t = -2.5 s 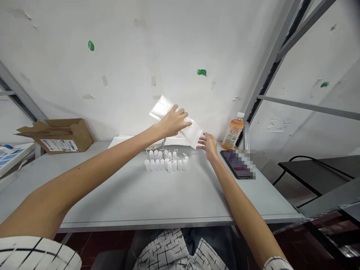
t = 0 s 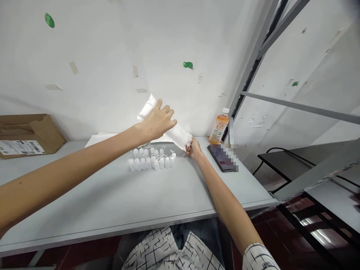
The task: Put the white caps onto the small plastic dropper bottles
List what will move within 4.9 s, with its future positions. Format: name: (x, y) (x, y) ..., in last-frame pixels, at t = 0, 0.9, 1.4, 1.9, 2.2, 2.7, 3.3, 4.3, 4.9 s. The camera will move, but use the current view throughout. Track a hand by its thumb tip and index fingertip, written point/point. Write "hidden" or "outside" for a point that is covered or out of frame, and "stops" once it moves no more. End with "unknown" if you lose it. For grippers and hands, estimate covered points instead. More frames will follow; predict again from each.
white padded envelope: (166, 124) (143, 117) (122, 136) (122, 139) (122, 137) (114, 136) stops
small plastic dropper bottle: hidden hidden hidden hidden hidden hidden (150, 150) (149, 145) (127, 133)
small plastic dropper bottle: hidden hidden hidden hidden hidden hidden (162, 157) (161, 148) (177, 136)
left hand: (167, 131)/(174, 125) (129, 122)/(135, 113) (122, 145)/(123, 128) (126, 149)/(122, 136) (126, 146)/(123, 131) (169, 160)/(166, 143) (152, 152)/(155, 150) (149, 149)/(152, 142) (132, 135)/(128, 131)
right hand: (191, 137)/(187, 141) (193, 132)/(189, 139) (191, 134)/(188, 143) (190, 135)/(186, 144) (191, 135)/(188, 145) (174, 132)/(173, 143) (158, 138)/(156, 150) (152, 150)/(157, 151) (170, 137)/(171, 134)

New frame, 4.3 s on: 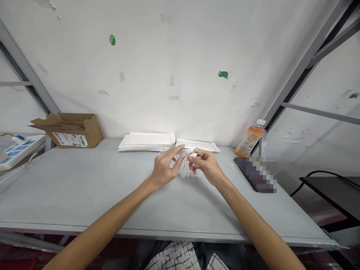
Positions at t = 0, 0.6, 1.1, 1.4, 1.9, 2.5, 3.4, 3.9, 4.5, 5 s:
white padded envelope: (197, 145) (197, 145) (197, 145) (197, 145) (197, 145) (197, 145) (196, 145) (199, 143) (201, 138) (191, 133)
small plastic dropper bottle: (183, 152) (163, 138) (154, 148) (152, 156) (157, 158) stops
small plastic dropper bottle: (192, 156) (207, 145) (204, 155) (200, 157) (196, 158) stops
left hand: (183, 156)/(186, 149) (167, 141)/(163, 136) (156, 152)/(154, 149) (155, 163)/(153, 158) (158, 165)/(159, 160) (159, 164)/(160, 162) (154, 158)/(157, 152) (155, 145)/(154, 148) (145, 145)/(142, 150) (172, 134)/(169, 127)
right hand: (188, 158)/(190, 159) (203, 146)/(202, 143) (201, 156)/(201, 153) (199, 160)/(199, 152) (197, 164)/(193, 160) (199, 164)/(192, 159) (214, 153)/(211, 150) (220, 146)/(217, 145) (221, 144)/(218, 144) (220, 139)/(215, 137)

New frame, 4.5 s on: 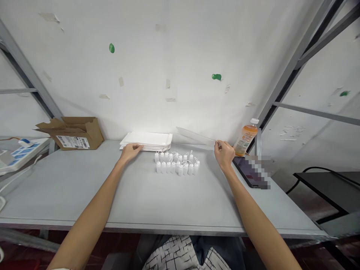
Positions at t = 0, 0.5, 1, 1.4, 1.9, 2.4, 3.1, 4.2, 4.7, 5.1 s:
white padded envelope: (197, 137) (187, 133) (187, 134) (183, 131) (198, 128) (199, 132) (194, 126) (178, 120) (148, 136) (147, 137)
left hand: (144, 145)/(142, 150) (169, 134)/(166, 127) (169, 138)/(182, 121) (177, 128)/(190, 127) (195, 128)/(202, 128) (196, 128)/(198, 132) (193, 128)/(196, 130) (174, 122)/(181, 119) (142, 137)/(149, 136) (140, 143)/(147, 136)
right hand: (217, 143)/(215, 143) (215, 138)/(211, 136) (204, 143)/(201, 141) (209, 141)/(208, 141) (213, 146)/(212, 144) unknown

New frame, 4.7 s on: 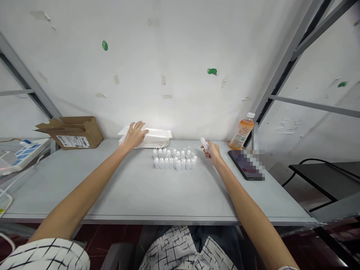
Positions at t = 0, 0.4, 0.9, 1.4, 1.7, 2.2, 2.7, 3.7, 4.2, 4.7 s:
small plastic dropper bottle: hidden hidden hidden (183, 156) (177, 147) (143, 141) (146, 152) (150, 154) (151, 154) (153, 154)
small plastic dropper bottle: hidden hidden hidden (189, 155) (193, 150) (207, 147) (201, 151) (195, 154) stops
left hand: (140, 134)/(147, 133) (138, 140)/(145, 133) (165, 138)/(170, 132) (183, 158)/(183, 156) (174, 148)/(176, 146) (147, 141)/(143, 140) (149, 156)/(145, 152) (153, 159)/(148, 158) (155, 160)/(150, 159) (156, 160)/(151, 159)
right hand: (205, 143)/(203, 146) (205, 143)/(203, 146) (195, 137)/(203, 145) (182, 146)/(188, 151) (188, 141)/(193, 146) (201, 147)/(205, 148) (198, 154)/(197, 146) (196, 159)/(193, 158) stops

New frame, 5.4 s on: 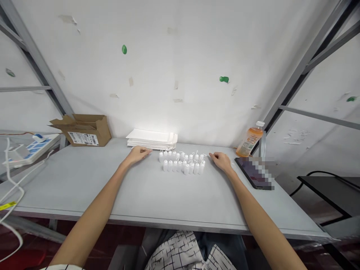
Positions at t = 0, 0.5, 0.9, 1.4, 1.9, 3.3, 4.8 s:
left hand: (154, 150)/(147, 157) (153, 151)/(147, 159) (153, 153)/(147, 158) (154, 154)/(148, 158) (152, 150)/(147, 156) (195, 158)/(193, 157) (189, 157)/(192, 155)
right hand: (210, 153)/(214, 162) (210, 154)/(212, 161) (210, 155)/(212, 161) (210, 157)/(212, 162) (206, 155)/(207, 153) (196, 158)/(197, 157) (199, 154)/(200, 157)

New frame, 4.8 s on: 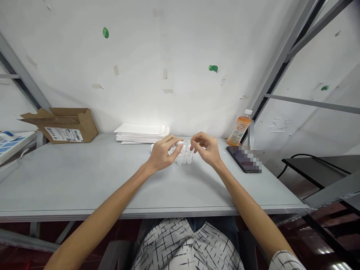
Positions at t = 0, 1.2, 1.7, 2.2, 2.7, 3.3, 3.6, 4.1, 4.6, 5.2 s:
left hand: (182, 144)/(185, 143) (184, 148)/(185, 145) (185, 146)/(184, 143) (184, 146)/(183, 145) (182, 143)/(183, 148) (181, 137)/(175, 154) (185, 147)/(184, 141) (180, 138)/(174, 152) (177, 131)/(169, 149) (178, 132)/(166, 146)
right hand: (191, 141)/(193, 144) (186, 144)/(186, 147) (187, 142)/(188, 148) (186, 141)/(187, 148) (185, 144)/(185, 145) (186, 148)/(185, 144) (189, 142)/(186, 143) (185, 148)/(185, 144) (194, 141)/(196, 139) (210, 154)/(205, 153)

